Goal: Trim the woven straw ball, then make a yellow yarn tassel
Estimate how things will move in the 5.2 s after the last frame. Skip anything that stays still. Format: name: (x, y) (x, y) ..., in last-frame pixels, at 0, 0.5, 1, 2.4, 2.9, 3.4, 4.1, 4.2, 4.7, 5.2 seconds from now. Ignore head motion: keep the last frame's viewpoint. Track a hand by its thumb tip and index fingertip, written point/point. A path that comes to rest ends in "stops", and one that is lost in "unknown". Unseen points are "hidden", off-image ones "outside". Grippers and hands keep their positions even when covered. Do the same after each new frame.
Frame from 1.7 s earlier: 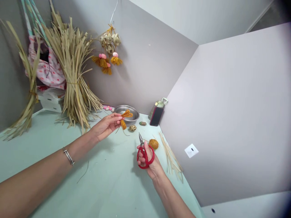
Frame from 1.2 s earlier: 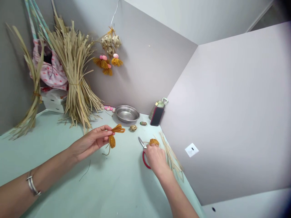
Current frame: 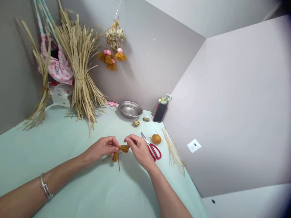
yellow yarn tassel bundle: (120, 151) (118, 144) (117, 143) (119, 144) (113, 145) (114, 154) (112, 159) (112, 160) (109, 165) (113, 157)
left hand: (121, 148)/(117, 149) (117, 140)/(115, 142) (117, 142)/(115, 143) (118, 146)/(116, 146) (115, 142)/(111, 142) (118, 147)/(115, 148) (116, 151)/(119, 150) (116, 151)/(118, 149) (117, 148)/(118, 144) (118, 154)/(122, 131)
right hand: (127, 139)/(125, 144) (118, 147)/(115, 146) (117, 144)/(117, 146) (117, 144)/(120, 149) (121, 147)/(119, 151) (119, 143)/(119, 147) (117, 151)/(116, 153) (116, 152)/(116, 153) (111, 157)/(111, 158) (120, 148)/(120, 149)

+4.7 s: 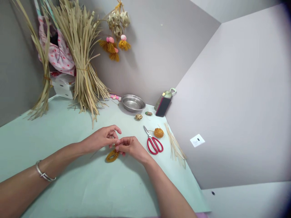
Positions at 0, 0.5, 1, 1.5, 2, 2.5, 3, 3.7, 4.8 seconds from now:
yellow yarn tassel bundle: (113, 156) (117, 148) (121, 141) (120, 138) (120, 142) (121, 139) (120, 130) (117, 131) (117, 134)
left hand: (121, 140)/(121, 136) (121, 145)/(125, 124) (124, 147)/(128, 129) (122, 141)/(124, 132) (124, 147)/(128, 133) (122, 138)/(122, 137) (118, 130)/(116, 129) (115, 130)/(113, 130) (116, 132)/(114, 131)
right hand: (115, 148)/(114, 149) (124, 139)/(123, 141) (130, 136)/(129, 137) (130, 136)/(129, 138) (128, 142)/(128, 143) (130, 137)/(130, 138) (133, 130)/(133, 130) (127, 133)/(125, 132) (124, 137)/(121, 136)

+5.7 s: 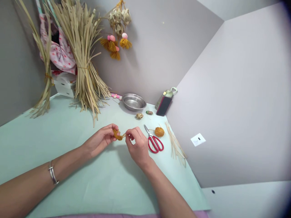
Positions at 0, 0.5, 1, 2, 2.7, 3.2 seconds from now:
yellow yarn tassel bundle: (118, 135) (118, 140) (116, 141) (112, 135) (120, 137) (119, 146)
left hand: (117, 134)/(118, 131) (124, 131)/(125, 135) (124, 131)/(123, 135) (116, 123)/(115, 127) (117, 124)/(114, 130) (122, 130)/(121, 136)
right hand: (129, 135)/(124, 136) (129, 134)/(124, 135) (128, 135)/(122, 136) (149, 122)/(146, 117) (129, 130)/(127, 139) (129, 127)/(129, 140)

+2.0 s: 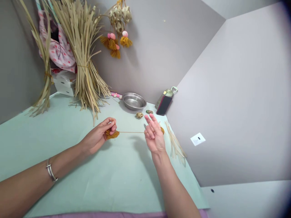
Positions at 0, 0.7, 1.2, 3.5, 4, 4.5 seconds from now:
yellow yarn tassel bundle: (112, 134) (120, 136) (119, 145) hidden (118, 137) (120, 134)
left hand: (116, 122)/(115, 126) (117, 123)/(115, 129) (123, 129)/(121, 135) unknown
right hand: (149, 122)/(147, 117) (129, 129)/(127, 138) (129, 126)/(130, 139) unknown

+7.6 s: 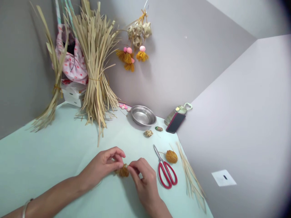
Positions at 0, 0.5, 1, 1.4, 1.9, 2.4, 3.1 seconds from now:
yellow yarn tassel bundle: (123, 171) (122, 162) (120, 171) (120, 167) (126, 169) (130, 168) (125, 168)
left hand: (124, 163)/(124, 159) (121, 153)/(119, 156) (119, 166)/(118, 171) (119, 157)/(120, 169) (120, 158)/(121, 162) (108, 152)/(111, 139) (120, 171)/(121, 172)
right hand: (130, 166)/(129, 171) (129, 169)/(125, 174) (127, 170)/(125, 175) (138, 157)/(134, 151) (122, 163)/(122, 160) (126, 162)/(127, 166) (120, 172)/(123, 165)

